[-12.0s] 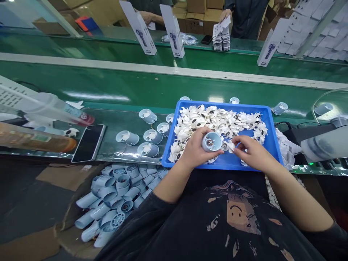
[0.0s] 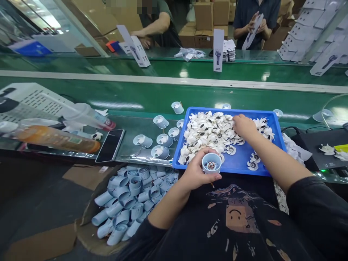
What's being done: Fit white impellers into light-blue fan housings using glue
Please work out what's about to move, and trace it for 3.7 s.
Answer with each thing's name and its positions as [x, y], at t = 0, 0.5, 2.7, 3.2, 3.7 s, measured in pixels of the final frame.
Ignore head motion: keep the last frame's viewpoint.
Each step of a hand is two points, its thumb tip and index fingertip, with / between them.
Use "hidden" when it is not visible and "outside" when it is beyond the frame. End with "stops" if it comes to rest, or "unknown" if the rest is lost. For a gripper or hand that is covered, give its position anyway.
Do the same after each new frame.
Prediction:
light-blue fan housing: [212, 164] [217, 166] [165, 127] stops
light-blue fan housing: hidden hidden hidden [135, 190] [205, 169]
left hand: [222, 178]/[215, 155] [222, 179]/[222, 154] unknown

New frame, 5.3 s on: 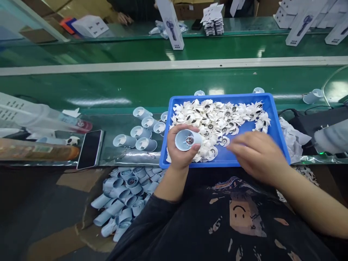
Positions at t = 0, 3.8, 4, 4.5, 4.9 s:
translucent glue dispenser bottle: [334, 138] outside outside outside [329, 147]
light-blue fan housing: [188, 140] [183, 93] stops
light-blue fan housing: hidden [247, 162] [255, 167] [249, 159] [184, 133]
left hand: [201, 145]/[187, 127] [267, 176]/[263, 149] [272, 176]/[268, 157] [256, 170]/[259, 146] [194, 140]/[177, 121]

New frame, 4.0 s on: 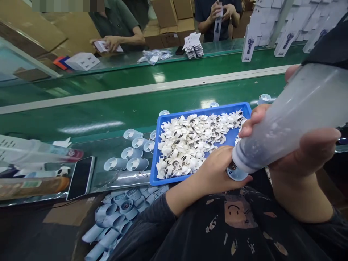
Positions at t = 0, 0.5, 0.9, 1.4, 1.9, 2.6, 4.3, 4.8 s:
translucent glue dispenser bottle: [291, 120] [286, 115] [288, 143] [288, 143] [288, 143] hidden hidden hidden
light-blue fan housing: [237, 170] [234, 164] [175, 148] [185, 149] [209, 166] [204, 163] [155, 115] [155, 115]
white impeller: hidden hidden hidden hidden [218, 159] [199, 165] hidden hidden
left hand: [250, 177]/[245, 160] [239, 173]/[237, 150] [180, 154]/[162, 138] [184, 159]/[174, 138] [212, 175]/[208, 156] [210, 167]/[204, 154] [165, 206]/[160, 206] [147, 212]/[145, 181]

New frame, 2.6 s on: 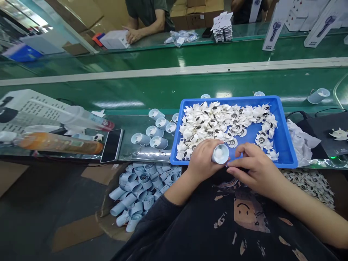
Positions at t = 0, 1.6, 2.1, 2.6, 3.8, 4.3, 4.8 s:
light-blue fan housing: [220, 154] [177, 99] stops
light-blue fan housing: hidden hidden [164, 176] [240, 153] [261, 167] [218, 146] [215, 141]
left hand: [230, 158]/[225, 144] [175, 185]/[171, 184] [166, 186]/[166, 159] [236, 165]/[244, 139] [260, 176]/[264, 159] [226, 153]/[223, 137] [224, 149]/[218, 134]

